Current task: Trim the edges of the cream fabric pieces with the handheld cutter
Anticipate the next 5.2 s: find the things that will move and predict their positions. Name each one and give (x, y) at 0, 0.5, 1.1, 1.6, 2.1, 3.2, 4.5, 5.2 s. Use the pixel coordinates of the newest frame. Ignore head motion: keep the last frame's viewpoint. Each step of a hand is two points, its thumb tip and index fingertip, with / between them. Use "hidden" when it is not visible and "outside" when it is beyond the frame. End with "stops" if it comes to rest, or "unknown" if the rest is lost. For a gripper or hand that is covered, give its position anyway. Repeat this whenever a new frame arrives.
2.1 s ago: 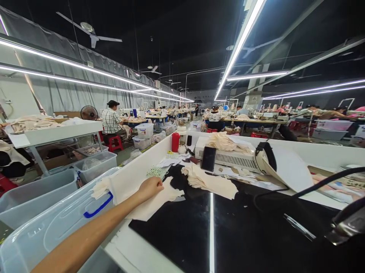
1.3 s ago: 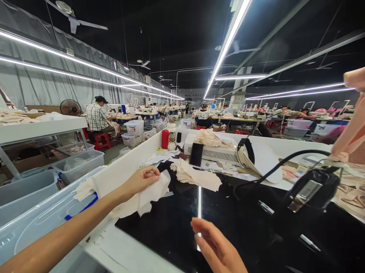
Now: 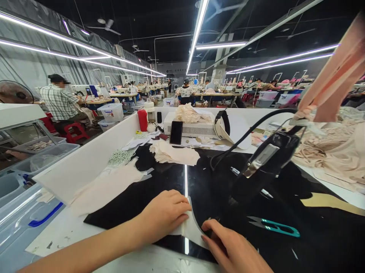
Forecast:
cream fabric piece: (191, 227) (177, 228) (167, 223) (162, 224) (161, 221) stops
black handheld electric cutter: (269, 158) (254, 159) (236, 160) (232, 161) (229, 161) (235, 160) (227, 160) (225, 160)
left hand: (187, 216)/(191, 215) (203, 236)/(203, 231) (209, 233)/(205, 226) (209, 231)/(207, 224) (201, 229)/(205, 228) (199, 229)/(204, 222) (199, 226)/(203, 222) (198, 226)/(202, 222)

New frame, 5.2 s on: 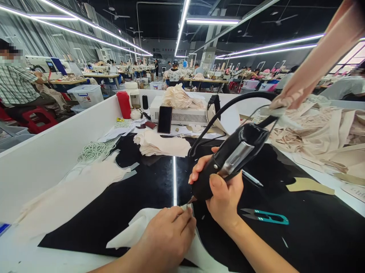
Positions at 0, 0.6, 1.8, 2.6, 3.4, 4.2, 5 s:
cream fabric piece: (145, 224) (150, 212) (149, 211) (149, 212) (148, 202) (145, 207) (149, 211)
black handheld electric cutter: (233, 157) (291, 182) (284, 190) (283, 188) (289, 195) (264, 191) (279, 191)
left hand: (190, 225)/(193, 218) (205, 245)/(204, 231) (200, 250)/(201, 230) (201, 248)/(201, 229) (187, 222)/(192, 223) (181, 225)/(185, 230) (186, 231)/(190, 239)
right hand: (209, 170)/(214, 159) (249, 196)/(253, 173) (246, 203)/(248, 179) (245, 196)/(249, 177) (247, 203)/(249, 179) (234, 193)/(241, 172) (240, 192)/(249, 174)

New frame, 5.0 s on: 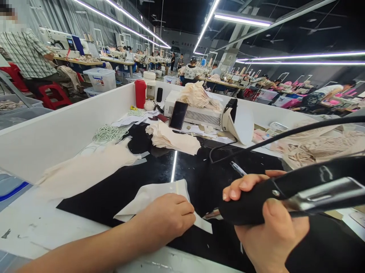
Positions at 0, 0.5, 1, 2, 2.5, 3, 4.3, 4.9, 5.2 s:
cream fabric piece: (155, 196) (158, 194) (158, 194) (189, 199) (170, 220) (164, 227) (161, 230) (158, 230) (158, 229)
black handheld electric cutter: (297, 193) (296, 196) (295, 201) (295, 186) (236, 157) (235, 160) (209, 161) (220, 162) (223, 164)
left hand: (188, 219)/(190, 226) (188, 217)/(192, 225) (191, 218)/(194, 225) (183, 196)/(182, 199) (156, 206)/(153, 217) (169, 214)/(179, 198) (161, 217)/(187, 192) (164, 218)/(175, 205) (163, 218)/(175, 204)
right hand: (258, 189)/(267, 176) (260, 192)/(267, 180) (256, 199)/(260, 180) (258, 186)/(266, 174) (212, 161)/(223, 161) (212, 163)/(222, 161) (186, 170)/(197, 163) (195, 169)/(208, 166) (197, 171)/(208, 169)

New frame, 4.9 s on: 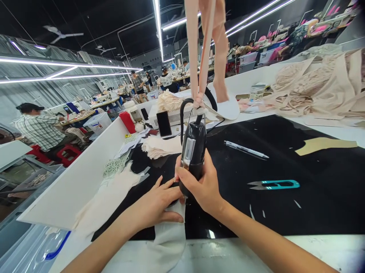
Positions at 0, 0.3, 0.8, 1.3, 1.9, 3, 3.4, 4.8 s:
cream fabric piece: (170, 234) (170, 234) (168, 237) (168, 236) (166, 218) (148, 227) (150, 224) (173, 229)
black handheld electric cutter: (193, 153) (194, 154) (197, 163) (204, 157) (213, 151) (233, 140) (213, 151) (237, 174)
left hand: (182, 223)/(187, 206) (181, 223)/(187, 206) (182, 223)/(194, 197) (178, 214)/(180, 207) (153, 219)/(170, 226) outside/(256, 267) (204, 242)/(211, 244) (175, 210)/(181, 207)
right hand: (174, 168)/(185, 161) (175, 169)/(185, 163) (176, 179)/(183, 169) (180, 173)/(189, 165) (192, 162)/(200, 155) (209, 148)/(220, 141) (191, 165)/(200, 157) (216, 185)/(221, 167)

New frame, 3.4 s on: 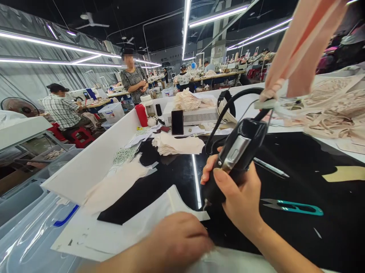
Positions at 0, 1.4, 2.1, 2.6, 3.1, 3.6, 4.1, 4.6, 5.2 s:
cream fabric piece: (157, 216) (177, 226) (176, 222) (179, 223) (178, 222) (178, 221) (177, 223) (179, 222) (180, 225)
black handheld electric cutter: (237, 157) (265, 186) (265, 180) (211, 152) (204, 152) (209, 156) (218, 152) (214, 158) (223, 160)
left hand: (207, 246)/(213, 250) (179, 207)/(185, 206) (180, 209)/(186, 208) (179, 210)/(186, 208) (178, 210)/(186, 207) (178, 210)/(185, 208) (176, 210)/(185, 210) (184, 218)/(189, 219) (181, 221)/(189, 219)
right hand: (210, 166)/(220, 161) (238, 192)/(243, 175) (238, 187)/(241, 170) (190, 159)/(199, 151) (183, 160)/(192, 155) (187, 163)/(198, 152) (193, 162)/(203, 154) (190, 167)/(201, 160) (195, 170)/(206, 160)

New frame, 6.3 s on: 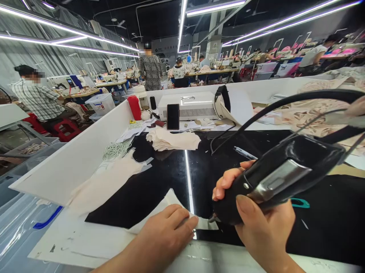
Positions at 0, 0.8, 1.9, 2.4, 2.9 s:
cream fabric piece: (170, 209) (169, 208) (165, 207) (186, 216) (178, 183)
black handheld electric cutter: (277, 178) (243, 169) (223, 166) (239, 142) (283, 130)
left hand: (195, 230)/(199, 223) (192, 230)/(198, 225) (192, 226)/(196, 222) (184, 210)/(182, 212) (177, 161)/(182, 159)
right hand: (235, 190)/(243, 169) (210, 179)/(220, 173) (200, 172)/(210, 161) (229, 160)/(237, 144) unknown

